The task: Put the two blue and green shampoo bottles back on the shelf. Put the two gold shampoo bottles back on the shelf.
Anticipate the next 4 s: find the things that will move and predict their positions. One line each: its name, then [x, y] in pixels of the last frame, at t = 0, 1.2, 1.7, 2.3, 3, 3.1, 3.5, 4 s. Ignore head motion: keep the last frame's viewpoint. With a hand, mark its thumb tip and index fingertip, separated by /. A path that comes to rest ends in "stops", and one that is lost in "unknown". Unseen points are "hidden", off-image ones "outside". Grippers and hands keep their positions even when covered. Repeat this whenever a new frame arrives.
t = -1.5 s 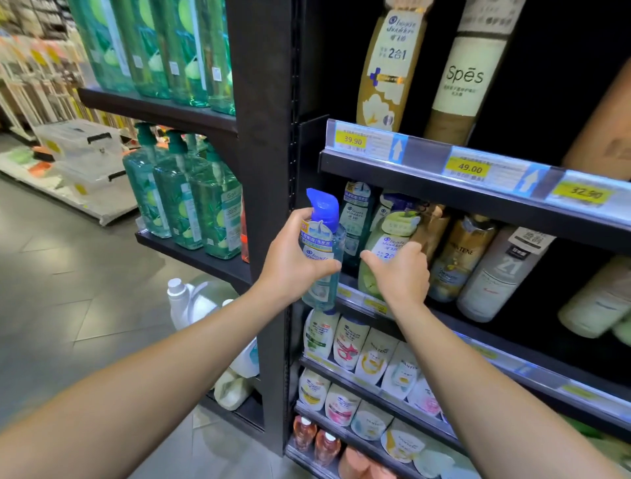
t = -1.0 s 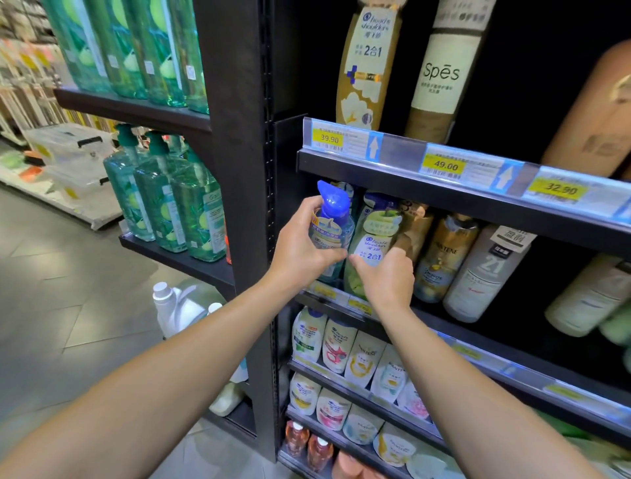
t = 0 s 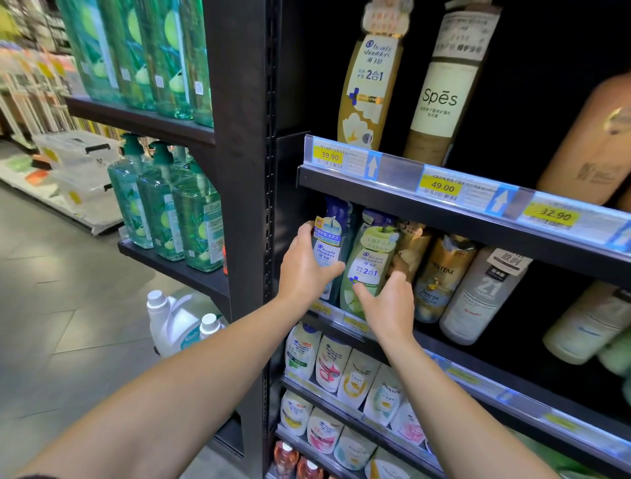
left hand: [342, 262]/[313, 223] [332, 309]/[319, 267] [351, 454]/[341, 373] outside unknown
right hand: [355, 281]/[384, 283] [373, 329]/[398, 289] [416, 465]/[439, 390] outside unknown

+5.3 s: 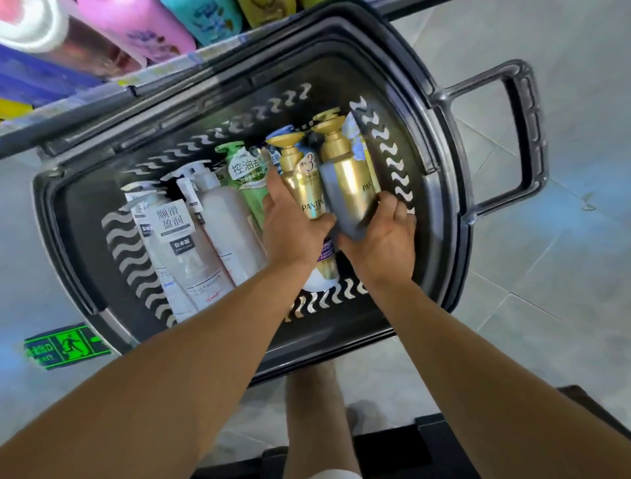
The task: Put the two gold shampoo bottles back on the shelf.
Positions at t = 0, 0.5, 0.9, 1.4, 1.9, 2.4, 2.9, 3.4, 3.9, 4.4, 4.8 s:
gold Pantene bottle with purple band: [308, 207] [260, 227] [220, 251] hidden hidden hidden hidden hidden hidden hidden hidden
gold Pantene bottle with blue base: [347, 183] [334, 201] [327, 223] hidden hidden hidden hidden hidden hidden hidden hidden
left hand: [333, 214]/[272, 163] [279, 240]/[259, 186] [240, 261]/[235, 198] unknown
right hand: [331, 230]/[378, 200] [323, 242]/[363, 203] [304, 256]/[345, 230] outside unknown

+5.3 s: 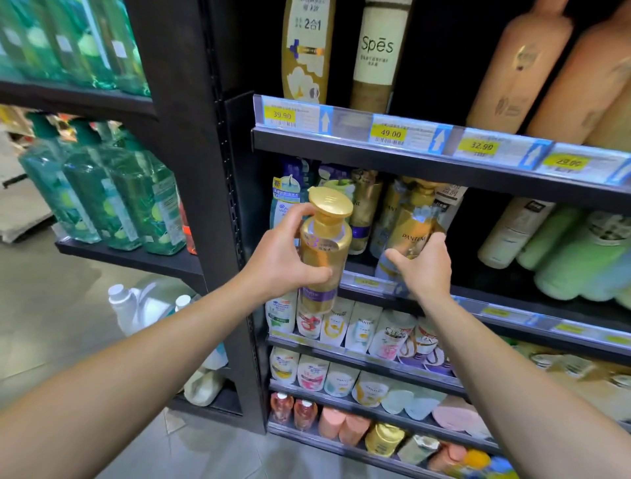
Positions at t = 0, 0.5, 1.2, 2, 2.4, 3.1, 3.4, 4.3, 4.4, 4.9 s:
gold Pantene bottle with purple band: [323, 252] [355, 227] [357, 227] [360, 221] [362, 219] [368, 225] stops
left hand: [331, 272]/[325, 214] [391, 251]/[371, 194] [387, 240]/[368, 196] [388, 226]/[358, 199] [384, 226]/[355, 200] [375, 225]/[346, 194] [353, 252]/[335, 216] [305, 296]/[293, 249] [311, 286]/[301, 240] [328, 276]/[323, 229]
right hand: [387, 250]/[420, 247] [395, 261]/[424, 249] [412, 270]/[437, 241] [409, 266]/[433, 239] [403, 263]/[426, 241] [408, 268]/[432, 242] [411, 281]/[433, 248] [347, 297]/[355, 247] [350, 290]/[355, 241] [362, 291]/[367, 246]

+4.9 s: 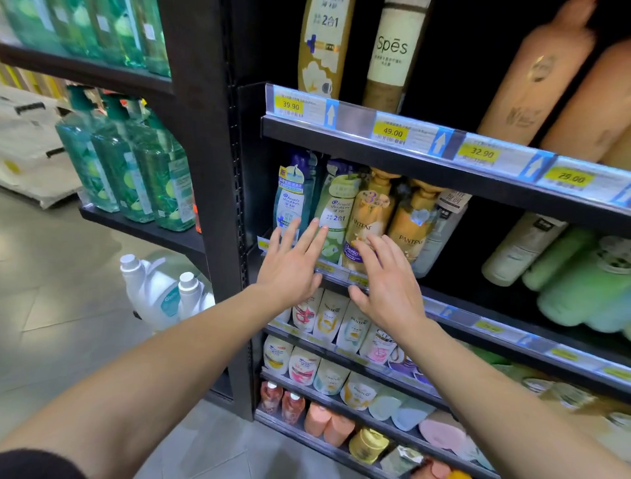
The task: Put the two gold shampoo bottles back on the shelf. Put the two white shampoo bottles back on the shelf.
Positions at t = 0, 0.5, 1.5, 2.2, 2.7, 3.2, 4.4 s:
left hand: [322, 268]/[323, 222] [315, 268]/[317, 219] [319, 270]/[323, 223] [437, 398]/[457, 340] outside outside outside
right hand: [352, 286]/[362, 243] [346, 287]/[361, 246] [350, 291]/[368, 253] [472, 439]/[507, 391] outside outside outside

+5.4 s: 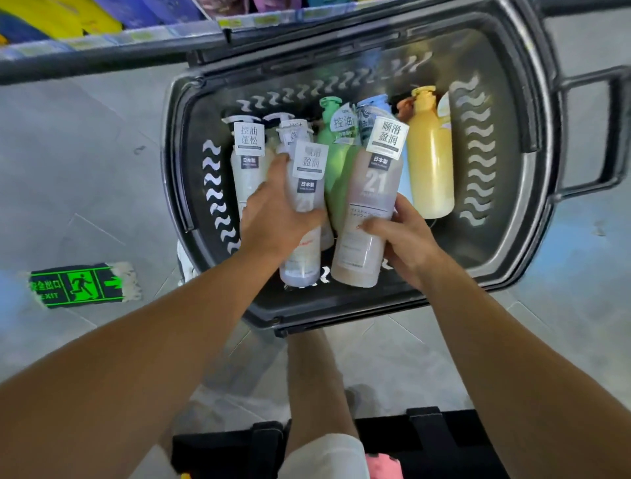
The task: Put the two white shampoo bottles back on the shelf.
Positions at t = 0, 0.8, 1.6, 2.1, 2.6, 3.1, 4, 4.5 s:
white translucent 21 pump bottle: [368, 205] outside hidden hidden hidden hidden hidden hidden
white translucent 21 pump bottle: [302, 209] outside hidden hidden hidden hidden hidden hidden

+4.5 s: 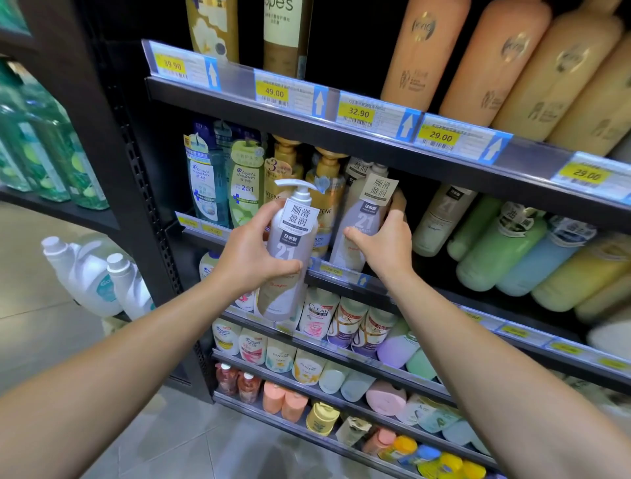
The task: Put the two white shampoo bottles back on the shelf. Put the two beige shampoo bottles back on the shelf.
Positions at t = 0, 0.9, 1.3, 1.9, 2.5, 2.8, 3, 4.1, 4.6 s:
white translucent 21 pump bottle: [287, 255] [420, 279] [438, 247] [404, 237] [398, 234] [399, 235] [398, 238] hidden hidden
left hand: [300, 264]/[288, 202] [394, 303]/[392, 240] [346, 294]/[348, 259] [339, 296]/[345, 260] [334, 295]/[342, 260] [335, 296]/[342, 261] [338, 302]/[342, 265] outside outside
right hand: [344, 228]/[378, 214] [412, 277]/[431, 244] [426, 259]/[453, 216] [399, 224]/[419, 204] [376, 263]/[401, 253] [378, 266]/[403, 255] [390, 287]/[419, 259] outside outside

